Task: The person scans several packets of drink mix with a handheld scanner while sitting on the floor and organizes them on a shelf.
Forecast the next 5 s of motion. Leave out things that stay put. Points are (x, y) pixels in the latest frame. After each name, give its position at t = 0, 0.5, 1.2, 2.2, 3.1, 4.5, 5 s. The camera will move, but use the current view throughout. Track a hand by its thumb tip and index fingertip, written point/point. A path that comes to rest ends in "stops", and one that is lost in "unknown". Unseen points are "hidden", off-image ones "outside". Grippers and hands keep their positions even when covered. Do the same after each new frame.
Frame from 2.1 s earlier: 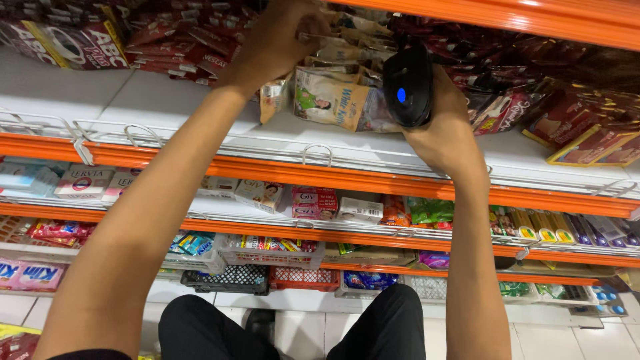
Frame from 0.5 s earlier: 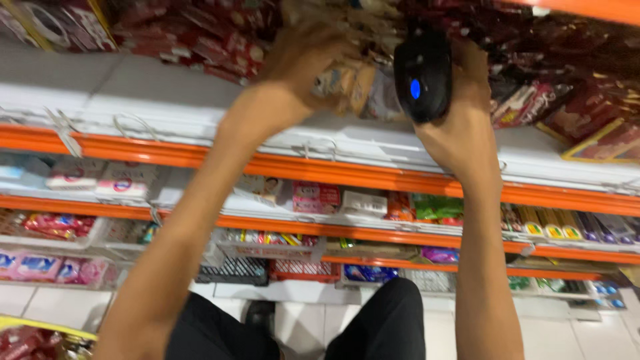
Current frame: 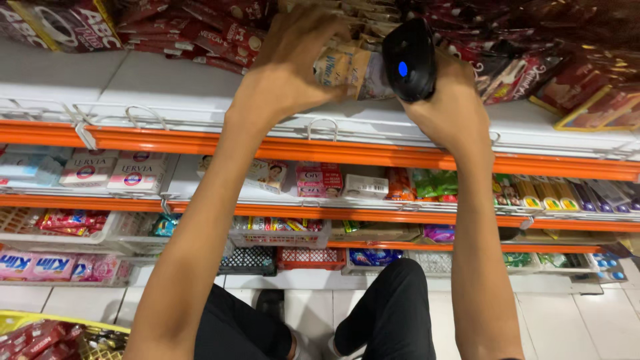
black handheld barcode scanner: (409, 61) (402, 253) (249, 352) outside (359, 307) (441, 345) (402, 332)
cream White Koffie sachet strip: (352, 72) (374, 85) stops
cream White Koffie sachet strip: hidden outside outside outside (230, 256) (377, 253) (392, 255)
left hand: (346, 86)/(342, 24) (344, 194)/(349, 179) (186, 355)/(183, 349) outside/(14, 354) (271, 305)/(291, 278) (337, 285)/(338, 280) (358, 291)/(363, 289)
right hand: (398, 82)/(414, 61) (402, 216)/(409, 206) outside outside (323, 339)/(335, 307) (403, 336)/(409, 315) (377, 342)/(383, 343)

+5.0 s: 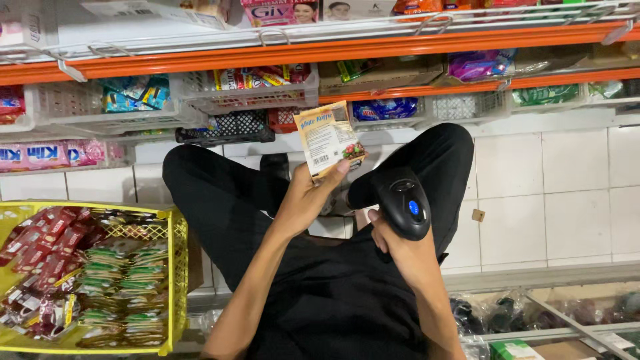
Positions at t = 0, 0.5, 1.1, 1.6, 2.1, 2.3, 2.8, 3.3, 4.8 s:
black handheld barcode scanner: (402, 202) (357, 213) (390, 250) (381, 224) (382, 227) (398, 230) (379, 241) (378, 222) (371, 215)
cream White Koffie sachet strip: (329, 140) (327, 138) (295, 152) hidden hidden hidden (227, 28) (301, 68) hidden
left hand: (344, 164)/(354, 157) (344, 172)/(349, 158) (323, 178)/(334, 145) (313, 60)/(343, 37) (333, 92)/(368, 66) (342, 113)/(360, 55) (292, 70)/(313, 22) (301, 72)/(324, 46) (330, 128)/(335, 79)
right hand: (371, 215)/(378, 216) (335, 232)/(347, 235) (359, 264)/(367, 244) (355, 229)/(372, 194) (355, 240)/(366, 211) (360, 242)/(372, 210) (361, 251)/(366, 210) (346, 237)/(355, 214) (333, 231)/(346, 200)

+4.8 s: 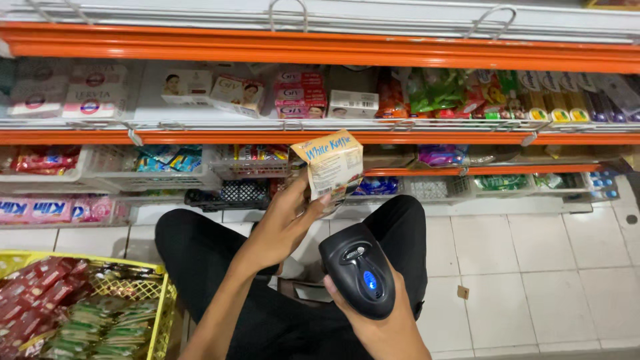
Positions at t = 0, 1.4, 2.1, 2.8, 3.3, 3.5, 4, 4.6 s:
black handheld barcode scanner: (358, 271) (414, 260) (377, 279) (385, 271) (388, 263) (356, 282) (355, 270) (408, 267)
cream White Koffie sachet strip: (329, 167) (356, 199) (319, 170) (345, 199) (335, 230) (330, 213) (321, 197) (350, 221)
left hand: (328, 202)/(333, 170) (351, 232)/(355, 211) (324, 199)/(318, 165) (328, 220)/(319, 170) (332, 243)/(334, 208) (329, 247)/(326, 202) (318, 235)/(313, 179) (335, 280)/(345, 199)
right hand: (327, 283)/(339, 259) (384, 263)/(393, 258) (352, 289)/(355, 284) (364, 279)/(372, 241) (363, 270)/(363, 271) (339, 293)/(343, 294) (337, 286)/(342, 278) (366, 255)/(383, 225)

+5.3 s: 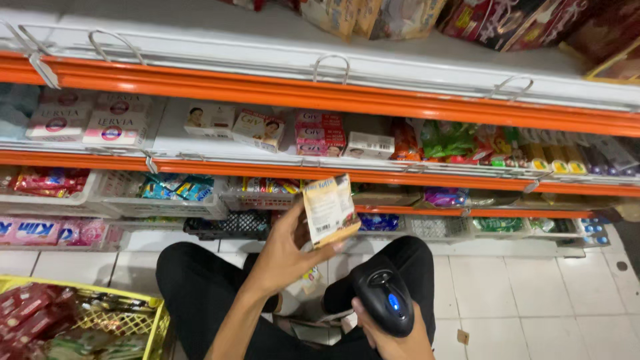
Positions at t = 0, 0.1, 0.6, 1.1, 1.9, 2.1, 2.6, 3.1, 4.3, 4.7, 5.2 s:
black handheld barcode scanner: (384, 295) (379, 296) (365, 310) (354, 307) (367, 315) (442, 286) (404, 260) (403, 295) (424, 267) (441, 309) (470, 267)
cream White Koffie sachet strip: (330, 212) (329, 202) (334, 210) (326, 208) (314, 205) (345, 276) (330, 294) (347, 295) (373, 288) (378, 289) (404, 273)
left hand: (341, 247)/(329, 197) (340, 237)/(329, 189) (344, 238)/(336, 196) (332, 229)/(324, 192) (322, 218)/(316, 190) (346, 285)/(353, 255) (303, 276)/(310, 257) (353, 306)/(347, 285) (348, 328)/(366, 294) (377, 292)/(378, 266) (400, 344)/(390, 259)
right hand: (355, 302)/(362, 305) (349, 310)/(357, 315) (337, 318)/(344, 320) (329, 320)/(333, 313) (351, 324)/(359, 317) (403, 284)/(413, 266) (372, 274)/(379, 266) (363, 305)/(376, 293) (396, 280)/(401, 269) (403, 312)/(408, 291) (427, 271)/(440, 260)

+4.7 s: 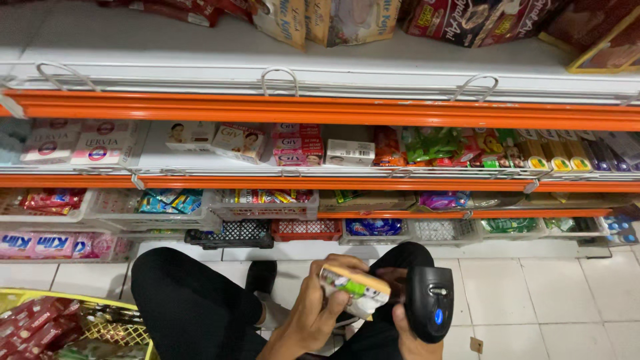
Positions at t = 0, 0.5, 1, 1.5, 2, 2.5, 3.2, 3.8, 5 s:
black handheld barcode scanner: (429, 302) (455, 259) (417, 254) (406, 268) (408, 258) (497, 157) outside outside (178, 349)
cream White Koffie sachet strip: (354, 287) (385, 268) (364, 281) (327, 276) (322, 242) (348, 128) (316, 6) (326, 15) hidden
left hand: (351, 291)/(355, 263) (378, 341)/(365, 256) (329, 319)/(366, 319) (330, 270)/(321, 239) (321, 236)/(301, 213) (296, 163)/(261, 76) (282, 19)/outside (311, 25)/outside (121, 357)/outside
right hand: (389, 306)/(396, 285) (410, 265)/(425, 253) (393, 265)/(389, 245) (388, 284)/(387, 264) (366, 281)/(381, 253) (422, 179)/(436, 169) (403, 31)/outside (392, 16)/outside outside

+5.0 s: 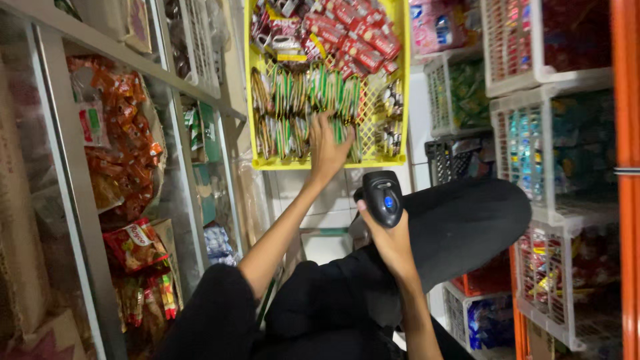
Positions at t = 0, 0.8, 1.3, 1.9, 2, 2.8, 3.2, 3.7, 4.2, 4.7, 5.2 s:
black handheld barcode scanner: (383, 198) (366, 182) (383, 166) (444, 240) (475, 286) outside outside outside outside outside outside
yellow-green Good Day cappuccino sachet strip: (342, 94) (342, 94) (344, 92) (517, 191) (618, 332) outside outside outside outside outside outside
left hand: (352, 129)/(336, 114) (341, 127)/(340, 101) (342, 117)/(334, 74) (435, 165)/(441, 101) (504, 236)/(525, 160) outside outside outside outside outside outside
right hand: (357, 206)/(364, 211) (341, 179)/(347, 184) (360, 165)/(365, 169) (415, 236)/(427, 231) (446, 277)/(458, 265) outside outside outside outside outside outside

